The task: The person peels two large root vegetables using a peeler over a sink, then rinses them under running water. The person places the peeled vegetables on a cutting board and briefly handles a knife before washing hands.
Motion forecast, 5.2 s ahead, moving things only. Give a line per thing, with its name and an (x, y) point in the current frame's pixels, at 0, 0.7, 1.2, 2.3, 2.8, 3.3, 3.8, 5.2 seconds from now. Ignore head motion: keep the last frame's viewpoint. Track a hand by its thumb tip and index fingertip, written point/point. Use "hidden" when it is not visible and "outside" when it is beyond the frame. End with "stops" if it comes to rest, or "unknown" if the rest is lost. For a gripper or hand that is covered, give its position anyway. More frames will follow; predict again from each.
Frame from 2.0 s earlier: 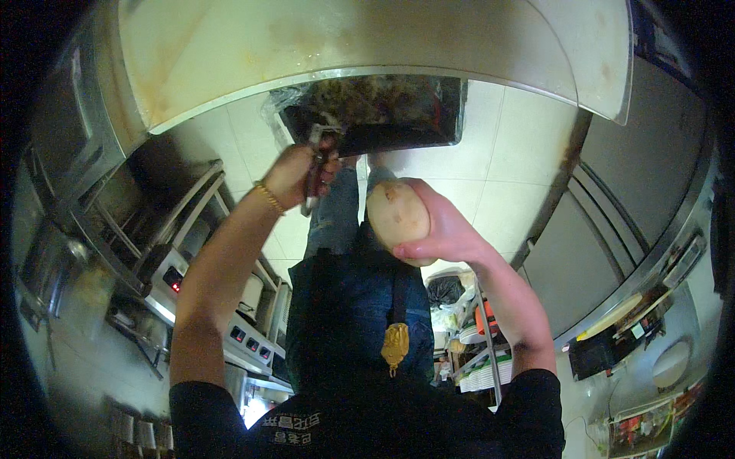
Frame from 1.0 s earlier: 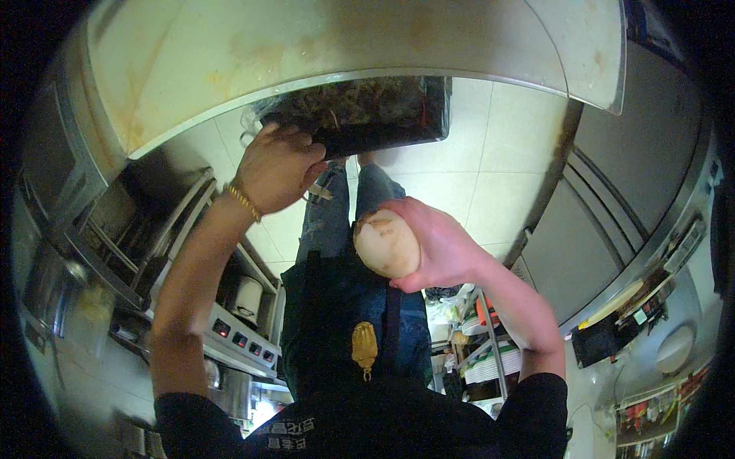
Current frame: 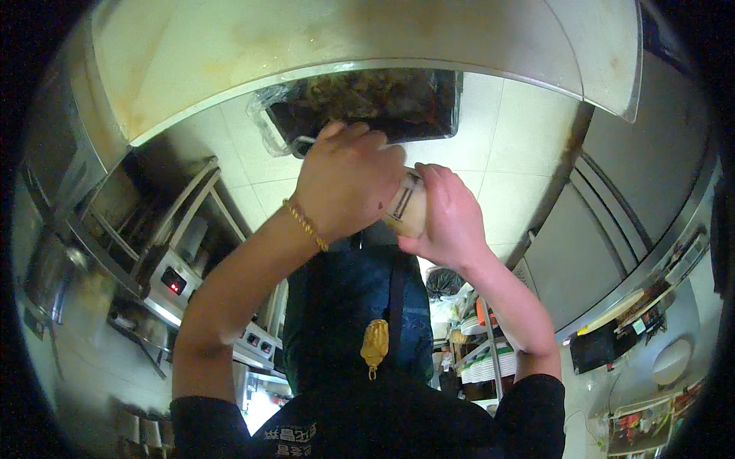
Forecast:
metal vegetable peeler: (373, 184) (359, 180) (329, 172) (338, 190) (379, 241) (353, 215) (354, 206) (329, 147)
large peeled potato: (408, 207) (409, 220) (418, 253) (417, 256) (422, 251) (405, 245) (400, 241) (441, 219)
left hand: (382, 168)/(372, 165) (362, 167)/(361, 169) (337, 162)/(334, 158) (348, 183)/(347, 174) (370, 210)/(361, 204) (352, 195)/(352, 200) (346, 199)/(340, 194) (315, 152)/(321, 152)
right hand: (405, 232)/(420, 166) (423, 251)/(400, 185) (426, 305)/(403, 208) (413, 304)/(405, 211) (419, 305)/(411, 205) (453, 244)/(395, 188) (428, 234)/(384, 194) (476, 193)/(404, 187)

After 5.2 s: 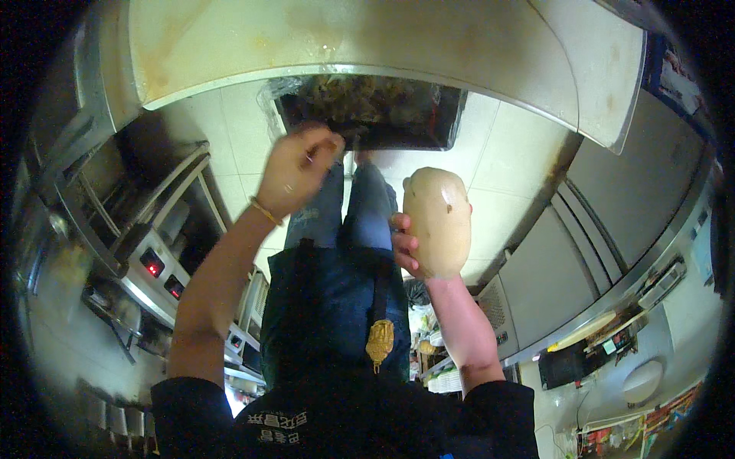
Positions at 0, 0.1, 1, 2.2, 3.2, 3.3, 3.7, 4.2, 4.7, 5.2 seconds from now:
metal vegetable peeler: (342, 143) (369, 171) outside (296, 25) (349, 190) (350, 193) (278, 85) (278, 6) stops
large peeled potato: (438, 223) (436, 224) (497, 270) (435, 235) (435, 236) (432, 237) (438, 215) (436, 217) (423, 221) (182, 200)
left hand: (329, 146)/(334, 147) (358, 165)/(358, 166) outside (293, 23)/(292, 42) (351, 168)/(361, 184) (356, 177)/(367, 191) (257, 54)/(256, 68) (316, 170)/(331, 142) (285, 174)/(300, 159) unknown
right hand: (470, 203)/(407, 189) (468, 203)/(406, 190) (498, 227)/(478, 219) (473, 245)/(445, 191) (410, 256)/(472, 223) (411, 256)/(471, 227) (485, 204)/(446, 172) (458, 212)/(423, 198) (451, 220)/(425, 200) (184, 172)/(178, 158)

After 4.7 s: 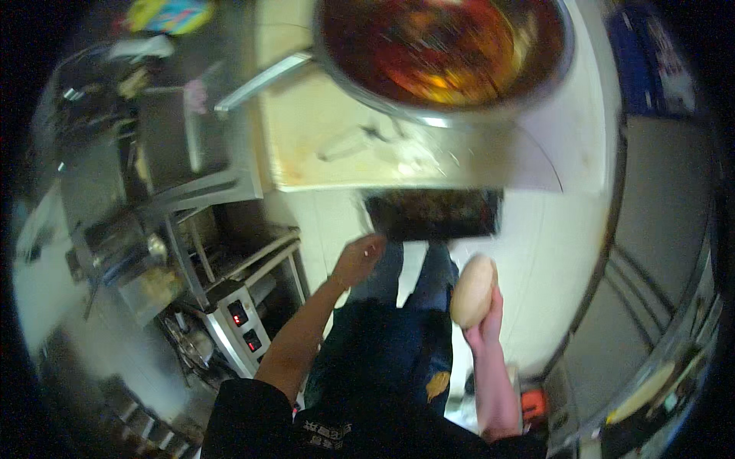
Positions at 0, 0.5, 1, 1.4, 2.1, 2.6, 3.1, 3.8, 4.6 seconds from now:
large peeled potato: (473, 291) (298, 249) (187, 138) (129, 91) (128, 85) (129, 84) (135, 91) (157, 117) (175, 160)
large peeled potato: hidden (242, 76) (242, 76) (242, 76) (242, 76) (242, 76) (242, 76) (242, 76) (294, 70)
left hand: (370, 253)/(382, 242) (148, 109)/(134, 100) (176, 106)/(191, 105) (127, 90)/(138, 79) (121, 93)/(114, 85) (119, 89)/(125, 77) (140, 74)/(147, 69) (148, 113)/(157, 102) (166, 161)/(182, 153)
right hand: (495, 289)/(476, 275) (307, 228)/(297, 222) (183, 126)/(193, 121) (119, 79)/(129, 69) (137, 59)/(137, 67) (128, 63)/(136, 62) (113, 87)/(130, 84) (146, 77)/(149, 81) (276, 61)/(305, 47)

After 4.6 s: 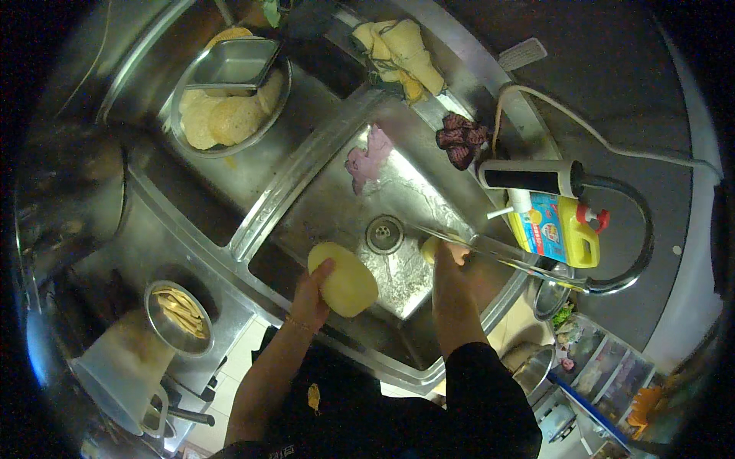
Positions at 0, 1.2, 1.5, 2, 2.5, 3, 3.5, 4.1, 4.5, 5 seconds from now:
large peeled potato: (342, 279) (475, 257) (502, 258) (470, 261) hidden hidden hidden (414, 260) (371, 283) (462, 392)
large peeled potato: (436, 249) (544, 293) (536, 308) (504, 284) (486, 265) (460, 240) (441, 246) (438, 342) (451, 378) outside
white faucet lever: (502, 211) (502, 211) (502, 211) (502, 211) (521, 217) (530, 214) (530, 214) (530, 214) (530, 214) hidden
left hand: (325, 259)/(336, 255) (475, 226)/(468, 215) (515, 239)/(498, 223) (486, 235)/(487, 232) (485, 236)/(492, 238) (466, 216)/(472, 215) (454, 219)/(458, 212) (424, 256)/(427, 252) (397, 248)/(396, 248) (510, 363)/(503, 336)
right hand: (439, 229)/(458, 244) (577, 272)/(556, 246) (565, 296)/(548, 276) (503, 266)/(521, 243) (519, 254)/(521, 236) (524, 200)/(514, 197) (551, 233)/(528, 218) (445, 328)/(438, 301) (470, 365)/(452, 339) outside

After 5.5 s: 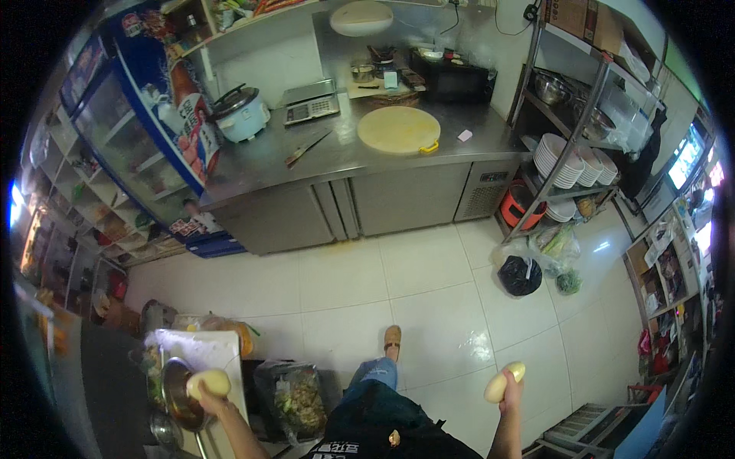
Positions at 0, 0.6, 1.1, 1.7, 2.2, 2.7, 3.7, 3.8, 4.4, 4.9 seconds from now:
large peeled potato: (208, 384) (382, 157) (407, 139) (402, 138) (403, 138) (409, 146) (412, 141) (413, 141) (460, 120) (464, 123)
large peeled potato: (504, 382) (501, 278) (438, 129) (426, 127) stops
steel cleaver: (308, 147) (308, 147) (308, 147) (308, 147) (316, 144) (410, 122) (398, 140) (400, 141) (386, 138) (387, 126)
left hand: (199, 379)/(201, 379) (384, 157)/(373, 157) (407, 139)/(395, 142) (325, 157)/(314, 153) (315, 157)/(308, 152) (400, 132)/(396, 135) (387, 152)/(384, 156) (392, 153)/(388, 157) (382, 152)/(378, 158) (385, 137)/(379, 142)
right hand: (509, 368)/(513, 368) (503, 263)/(504, 271) (435, 134)/(440, 123) (413, 141)/(415, 125) (405, 149)/(401, 134) (414, 155)/(405, 141) (411, 143)/(415, 134) (412, 141)/(416, 134) (451, 119)/(461, 113) (426, 139)/(430, 126)

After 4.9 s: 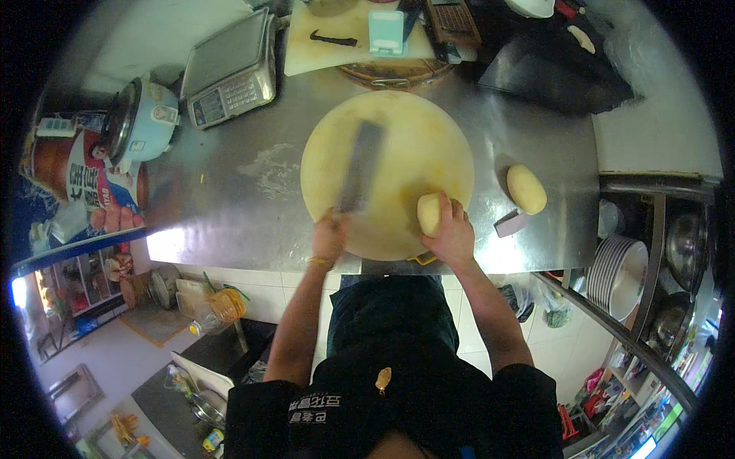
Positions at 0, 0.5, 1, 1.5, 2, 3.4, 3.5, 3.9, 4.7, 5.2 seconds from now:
large peeled potato: (432, 215) (493, 268) (500, 264) (508, 273) (509, 271) (502, 284) (503, 287) (509, 294) (492, 275) (462, 275)
steel cleaver: (361, 170) (285, 186) (451, 191) (305, 160) (399, 182) (319, 202) (356, 190) (351, 141) (256, 197) (315, 186)
left hand: (346, 217)/(337, 217) (301, 221)/(299, 227) (426, 238)/(429, 216) (329, 198)/(314, 184) (392, 234)/(388, 217) (337, 253)/(329, 235) (361, 247)/(355, 228) (353, 192)/(345, 175) (283, 232)/(270, 219) (324, 240)/(321, 231)
right hand: (426, 237)/(448, 197) (481, 274)/(508, 249) (492, 269)/(516, 247) (504, 274)/(525, 255) (504, 274)/(526, 256) (500, 284)/(520, 268) (502, 285)/(523, 271) (511, 294)/(527, 279) (492, 275)/(511, 259) (458, 280)/(477, 252)

